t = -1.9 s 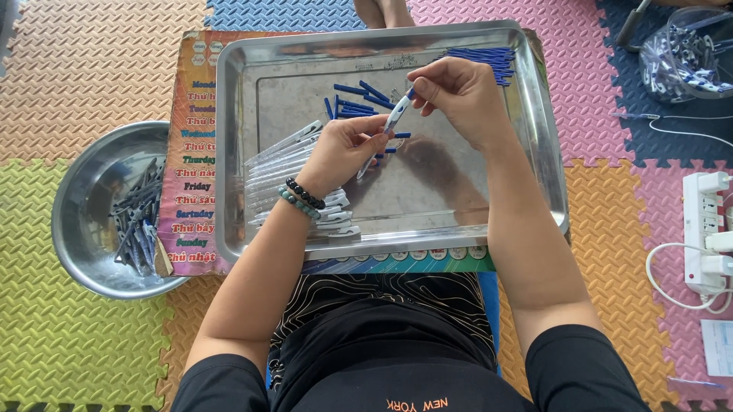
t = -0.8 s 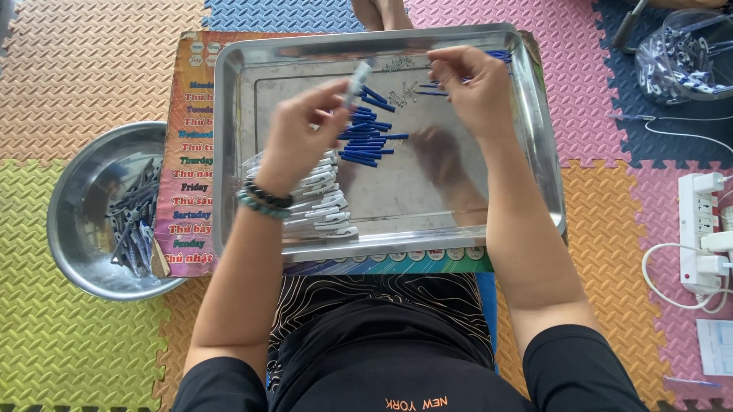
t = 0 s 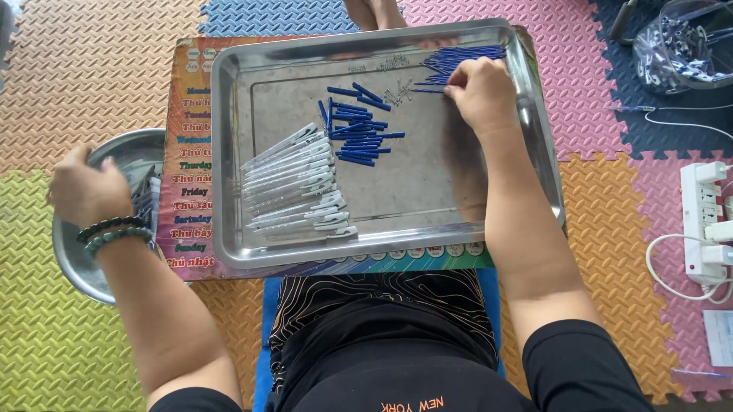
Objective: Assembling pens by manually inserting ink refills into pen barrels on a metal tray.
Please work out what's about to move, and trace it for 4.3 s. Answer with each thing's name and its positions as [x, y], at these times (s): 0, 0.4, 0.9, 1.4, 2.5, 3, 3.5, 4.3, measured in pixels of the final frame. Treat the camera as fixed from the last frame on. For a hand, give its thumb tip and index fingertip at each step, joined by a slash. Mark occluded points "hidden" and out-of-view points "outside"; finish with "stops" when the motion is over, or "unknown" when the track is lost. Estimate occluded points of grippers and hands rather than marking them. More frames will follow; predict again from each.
white and clear pen barrel: [281, 145] [286, 144] [327, 122] [354, 121] [366, 122] [371, 130] [366, 133] [369, 137]
thin blue ink refill: hidden hidden hidden hidden hidden [443, 91] [423, 71] [405, 78]
small metal spring: hidden hidden [399, 73] [388, 85] hidden [481, 190] stops
left hand: [107, 163]/[93, 149] [283, 135]/[285, 127] [332, 122]/[337, 113] [353, 122]/[361, 114] [372, 119]/[378, 110] [377, 122]/[383, 108] [372, 124]/[380, 112] [373, 130]/[383, 116]
right hand: [445, 88]/[451, 87] [410, 95]/[413, 93] [403, 72]/[398, 72] [393, 79]/[393, 74] [404, 83]/[392, 65] [445, 86]/[448, 84] [420, 61]/[423, 62] [385, 81]/[392, 85]

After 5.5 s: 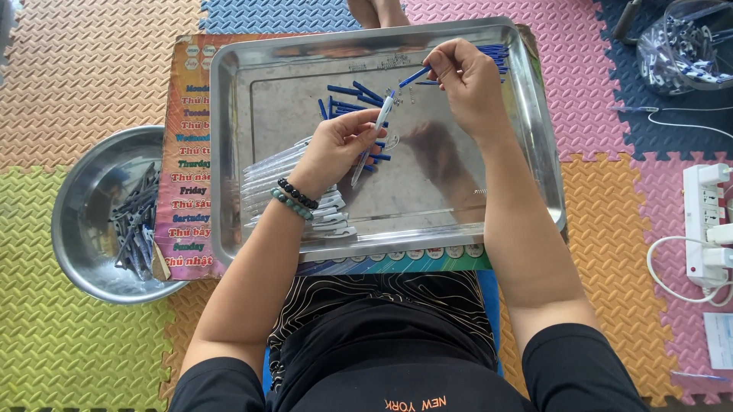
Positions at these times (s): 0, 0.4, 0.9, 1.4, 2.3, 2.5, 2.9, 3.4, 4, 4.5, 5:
white and clear pen barrel: [371, 140] [373, 141] [374, 141] [375, 152] [356, 120] [360, 142] [369, 130] [369, 136] [377, 140] stops
thin blue ink refill: hidden hidden hidden [426, 86] [428, 79] [421, 75] [438, 137] [438, 137] [438, 137] [441, 135] [427, 112]
short blue pen plunger: [415, 77] [410, 86] [415, 92] [426, 86] [437, 74] [438, 68] [441, 102] hidden hidden [425, 101] [425, 101]
left hand: [376, 133]/[385, 116] [378, 136]/[388, 119] [377, 133]/[388, 116] [383, 146]/[391, 115] [360, 121]/[374, 129] [368, 123]/[372, 117] [384, 127]/[383, 122] [373, 127]/[379, 111] [386, 135]/[393, 116] [382, 135]/[385, 111] [385, 137]/[386, 115]
right hand: [430, 53]/[426, 63] [424, 63]/[421, 69] [421, 71]/[416, 66] [434, 65]/[434, 71] [449, 43]/[450, 55] [453, 39]/[452, 46] [432, 108]/[444, 84] [401, 105]/[394, 105] [395, 87]/[403, 86] [439, 131]/[453, 127] [428, 116]/[426, 95]

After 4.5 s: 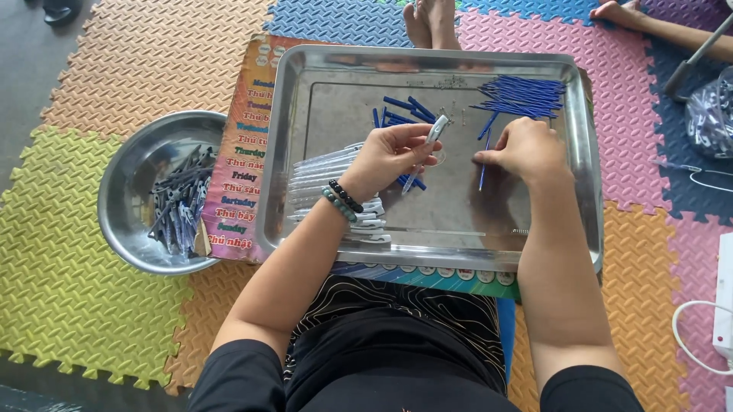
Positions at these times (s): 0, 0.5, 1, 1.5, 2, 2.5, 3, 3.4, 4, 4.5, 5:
thin blue ink refill: [484, 160] [478, 136] [490, 90] hidden hidden hidden hidden hidden hidden hidden hidden
short blue pen plunger: [487, 125] [487, 125] [487, 125] [478, 127] [467, 110] [472, 110] [466, 114] [466, 115] [457, 120] [459, 117] [461, 114]
left hand: [433, 150]/[438, 128] [435, 153]/[439, 132] [441, 161]/[448, 148] [438, 156]/[446, 140] [434, 150]/[442, 135] [439, 154]/[447, 140] [439, 154]/[447, 138] [437, 153]/[447, 135] [434, 151]/[441, 128] stops
right hand: [483, 156]/[498, 154] [479, 139]/[480, 119] [485, 90]/[495, 77] [476, 131]/[472, 121] [468, 110]/[462, 105] [458, 115]/[473, 102] [472, 102]/[470, 98] [474, 103]/[471, 98] [463, 113]/[458, 115] [462, 109]/[458, 114] [470, 104]/[464, 99]

